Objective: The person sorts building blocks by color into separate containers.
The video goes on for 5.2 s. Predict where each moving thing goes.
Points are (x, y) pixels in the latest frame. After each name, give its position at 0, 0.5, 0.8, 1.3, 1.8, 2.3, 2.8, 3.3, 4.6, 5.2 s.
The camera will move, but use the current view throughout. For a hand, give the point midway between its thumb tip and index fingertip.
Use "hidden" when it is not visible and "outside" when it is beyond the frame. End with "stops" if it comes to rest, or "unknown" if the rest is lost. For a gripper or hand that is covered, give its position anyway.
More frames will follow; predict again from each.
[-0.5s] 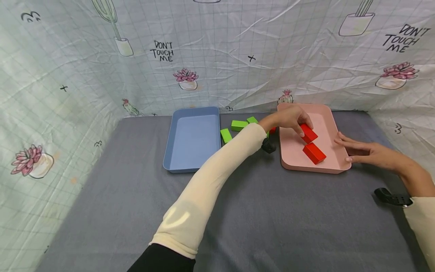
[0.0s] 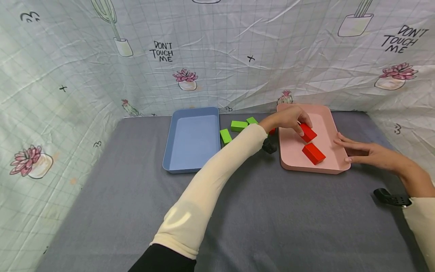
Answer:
left hand: (307, 131) (307, 132) (308, 132) (309, 133) (307, 136) (305, 131) (291, 128) (272, 132) (251, 136) (248, 137)

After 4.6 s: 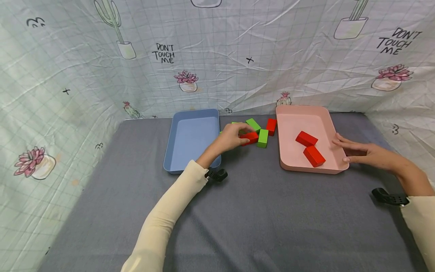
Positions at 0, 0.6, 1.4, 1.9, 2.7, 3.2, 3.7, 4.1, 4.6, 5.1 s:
red block: (250, 138) (249, 138) (251, 140) (252, 139) (251, 134) (255, 133) (256, 134) (258, 135) (261, 135) (265, 136)
left hand: (250, 136) (248, 138) (249, 139) (251, 138) (253, 134) (256, 134) (257, 134) (259, 135) (264, 136) (267, 136)

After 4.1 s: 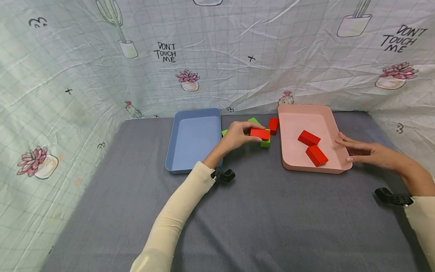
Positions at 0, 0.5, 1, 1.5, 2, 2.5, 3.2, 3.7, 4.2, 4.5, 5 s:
red block: (260, 134) (264, 134) (268, 135) (271, 136) (272, 136) (273, 135) (276, 133) (278, 135) (280, 134) stops
left hand: (261, 135) (266, 135) (269, 136) (272, 137) (274, 137) (275, 137) (278, 135) (280, 136) (282, 135) stops

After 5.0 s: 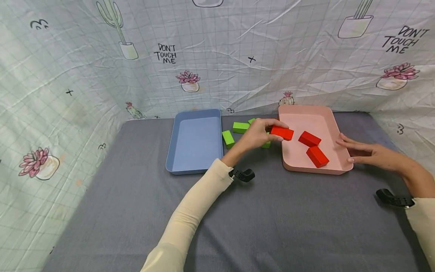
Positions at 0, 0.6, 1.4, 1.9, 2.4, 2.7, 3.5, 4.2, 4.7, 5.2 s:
red block: (282, 133) (287, 133) (292, 137) (294, 134) (297, 132) (296, 131) (297, 130) (295, 133) (296, 136) (300, 137)
left hand: (284, 135) (289, 134) (295, 138) (297, 135) (299, 133) (297, 132) (295, 129) (292, 132) (293, 133) (297, 136)

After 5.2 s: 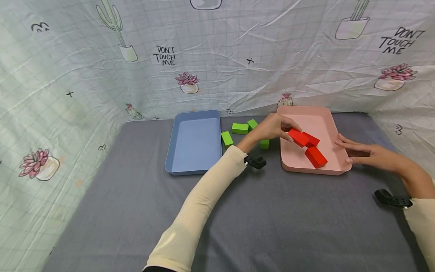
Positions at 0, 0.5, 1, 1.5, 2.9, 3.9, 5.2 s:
left hand: (296, 136) (296, 137) (297, 138) (296, 138) (295, 137) (296, 136) (274, 119)

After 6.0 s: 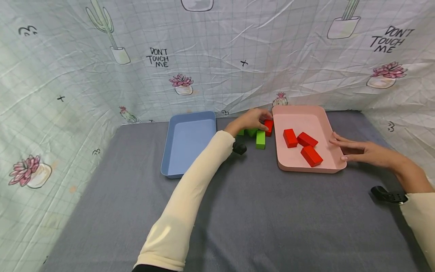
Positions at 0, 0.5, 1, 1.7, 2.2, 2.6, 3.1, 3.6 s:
red block: (268, 128) (267, 127) (267, 127) (264, 124) (265, 121) (264, 120) (264, 117) (268, 118)

